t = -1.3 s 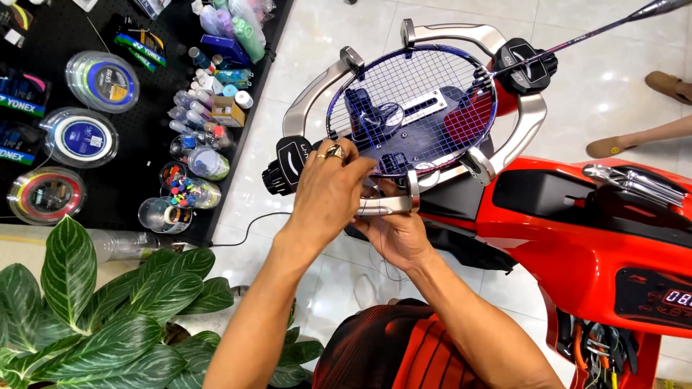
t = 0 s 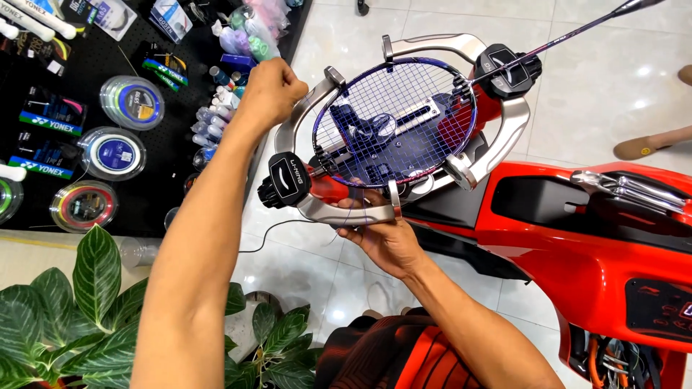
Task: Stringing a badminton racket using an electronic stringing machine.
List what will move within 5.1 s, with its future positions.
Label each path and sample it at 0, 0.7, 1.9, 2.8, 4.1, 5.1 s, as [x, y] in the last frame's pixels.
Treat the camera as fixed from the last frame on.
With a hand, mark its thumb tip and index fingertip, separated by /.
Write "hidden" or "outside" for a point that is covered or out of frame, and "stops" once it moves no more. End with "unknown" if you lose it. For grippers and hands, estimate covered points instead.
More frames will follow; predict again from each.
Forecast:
thin purple racket string: [351, 178] [351, 202] [367, 211] [362, 207] [368, 215] [371, 216]
left hand: [300, 88]/[292, 95] [289, 86]/[289, 99] [314, 177]/[310, 170] [315, 139]/[314, 133] [348, 192]/[344, 198] [354, 198]/[351, 202]
right hand: [363, 219]/[357, 190] [366, 222]/[363, 191] [379, 220]/[373, 192] [374, 219]/[371, 196] [363, 233]/[366, 193] [360, 228]/[364, 191]

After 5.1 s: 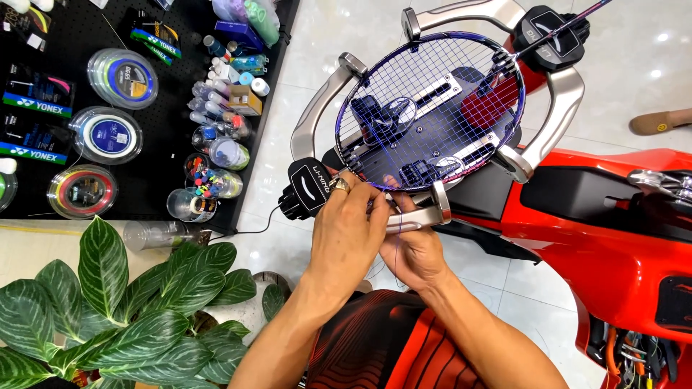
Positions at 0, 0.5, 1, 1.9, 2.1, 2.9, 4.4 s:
left hand: [382, 200]/[378, 203] [379, 204]/[377, 204] [388, 199]/[383, 200] [392, 196]/[388, 179] [393, 196]/[386, 177] [423, 207]/[387, 172] [421, 201]/[381, 159]
right hand: [386, 227]/[389, 187] [388, 228]/[390, 191] [392, 230]/[392, 193] [392, 229]/[391, 193] [391, 229]/[392, 197] [404, 210]/[385, 188] [410, 221]/[391, 201]

